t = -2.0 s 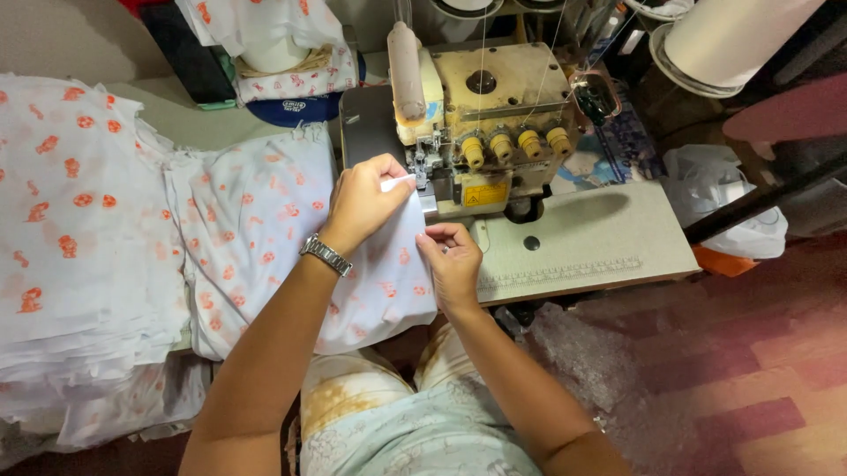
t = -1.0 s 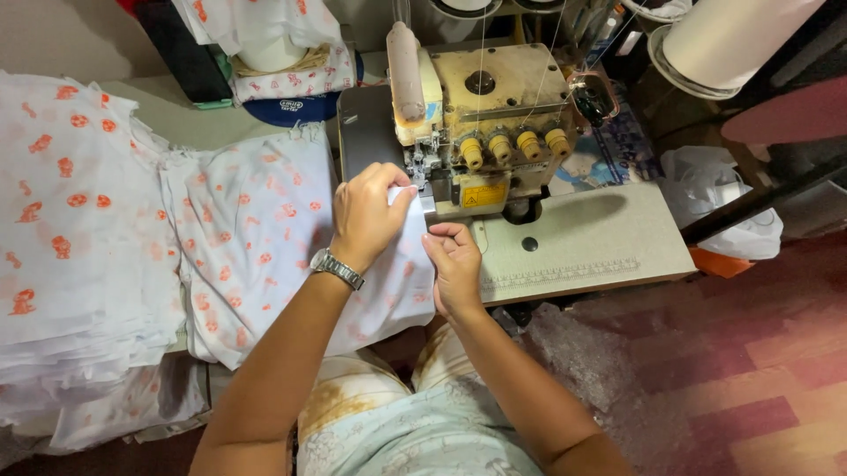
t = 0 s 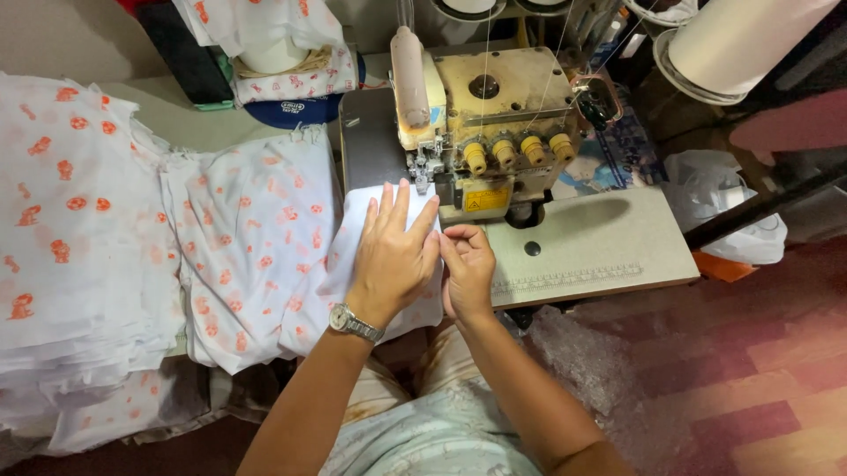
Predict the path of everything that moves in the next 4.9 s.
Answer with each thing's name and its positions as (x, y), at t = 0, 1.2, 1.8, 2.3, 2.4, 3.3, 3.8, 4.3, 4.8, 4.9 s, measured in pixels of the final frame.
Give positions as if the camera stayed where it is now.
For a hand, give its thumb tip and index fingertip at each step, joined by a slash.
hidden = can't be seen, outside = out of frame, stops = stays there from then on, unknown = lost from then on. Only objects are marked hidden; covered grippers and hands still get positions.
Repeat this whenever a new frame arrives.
white fabric piece with orange print: (373, 271) (371, 281) (374, 275) (374, 280) (374, 282) (367, 293) (366, 290) stops
left hand: (435, 231)/(436, 199) (453, 458)/(510, 433) (480, 450)/(493, 438) (406, 377)/(411, 371) (401, 376)/(407, 371) (349, 348)/(356, 343) (345, 355)/(345, 341) (355, 350)/(352, 346) (357, 345)/(351, 341) (356, 343)/(349, 340)
right hand: (443, 234)/(451, 231) (416, 327)/(409, 320) (414, 355)/(402, 349) (433, 334)/(404, 350) (436, 338)/(407, 351) (359, 349)/(361, 347) (357, 346)/(360, 343) (360, 353)/(362, 342) (363, 347)/(369, 341) (364, 347)/(371, 341)

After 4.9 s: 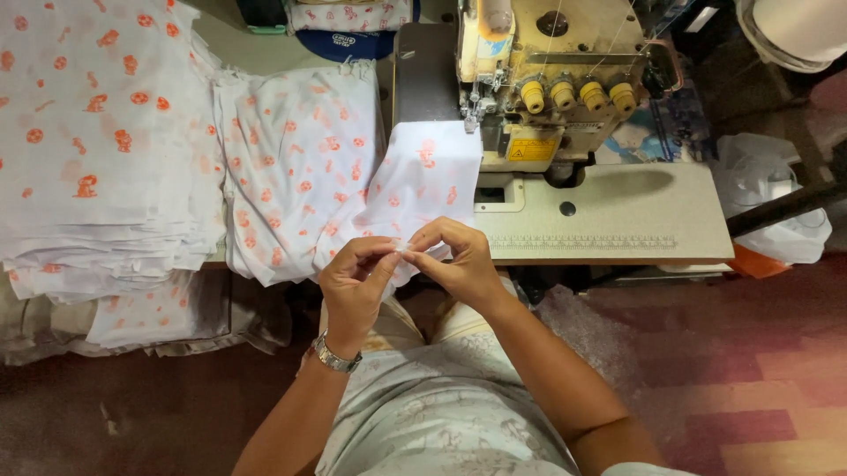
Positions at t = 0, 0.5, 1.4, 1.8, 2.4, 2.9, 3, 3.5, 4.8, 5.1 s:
white fabric piece with orange print: (416, 201) (416, 200) (414, 218) (416, 224) (413, 229) (415, 230) (417, 229) (429, 213) (442, 194) (443, 193)
left hand: (397, 253)/(391, 250) (398, 252)/(390, 251) (439, 321)/(440, 320) (471, 345)/(453, 350) (471, 351)/(457, 353) (467, 357)/(455, 357) (463, 363)/(459, 362) (398, 240)/(399, 242) (441, 145)/(438, 142) (441, 142)/(440, 138)
right hand: (404, 258)/(411, 253) (405, 255)/(414, 251) (478, 202)/(498, 183) (467, 215)/(485, 202) (467, 254)/(475, 249) (475, 256)/(482, 251) (478, 256)/(481, 255) (470, 260)/(469, 252) stops

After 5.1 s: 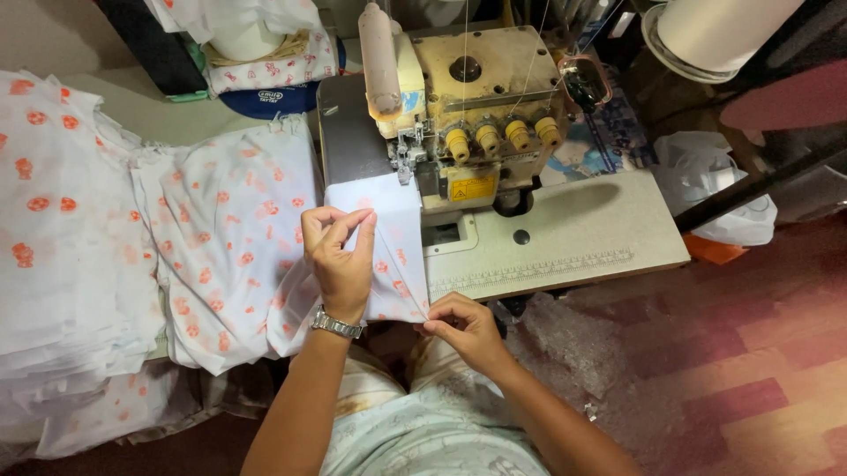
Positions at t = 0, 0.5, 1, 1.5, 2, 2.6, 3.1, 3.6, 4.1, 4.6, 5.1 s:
white fabric piece with orange print: (384, 262) (382, 261) (382, 260) (382, 261) (381, 251) (381, 229) (373, 213) (368, 197) (363, 181) (359, 175) (356, 161)
left hand: (371, 213)/(369, 209) (368, 212)/(366, 208) (369, 211)/(367, 207) (371, 211)/(369, 207) (369, 201)/(362, 195) (366, 190)/(361, 190) (362, 202)/(356, 186) (361, 195)/(354, 171) (358, 180)/(350, 155) (352, 165)/(340, 140) (347, 155)/(331, 134)
right hand: (421, 325)/(423, 321) (419, 329)/(423, 327) (417, 330)/(422, 328) (416, 330)/(421, 328) (417, 314)/(422, 312) (412, 286)/(417, 284) (411, 265)/(415, 266) (413, 242)/(416, 241) (410, 220)/(414, 217) (415, 205)/(410, 196) (419, 227)/(420, 205)

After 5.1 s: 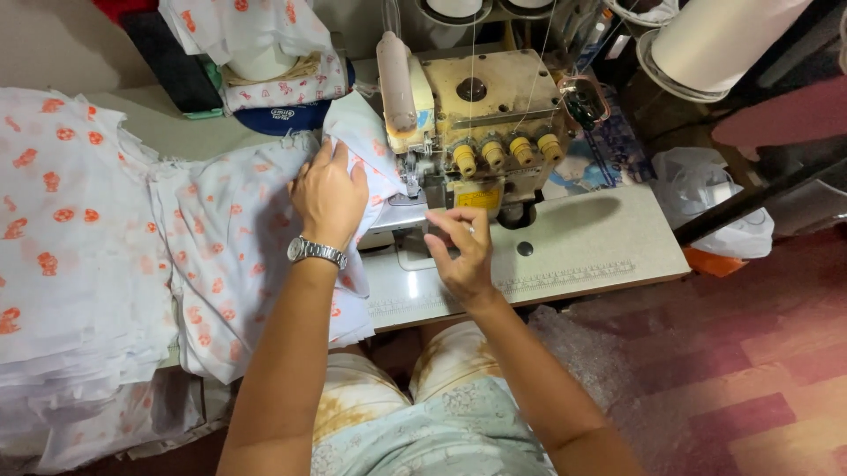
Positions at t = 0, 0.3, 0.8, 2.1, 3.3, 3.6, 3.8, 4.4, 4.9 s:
white fabric piece with orange print: (367, 172) (365, 169) (353, 180) (423, 261) (413, 300) (411, 311) (406, 316) (379, 325) (298, 397)
left hand: (358, 167)/(343, 147) (354, 159)/(336, 145) (332, 158)/(326, 167) (389, 267)/(389, 249) (380, 283)/(396, 271) (394, 300)/(399, 274) (394, 281)/(389, 281) (378, 297)/(366, 273) (203, 420)/(195, 401)
right hand: (427, 234)/(428, 213) (425, 264)/(424, 245) (421, 279)/(417, 268) (442, 210)/(439, 201) (394, 294)/(390, 278) (396, 284)/(395, 283) (398, 277)/(397, 279) (374, 282)/(380, 277) (432, 341)/(432, 320)

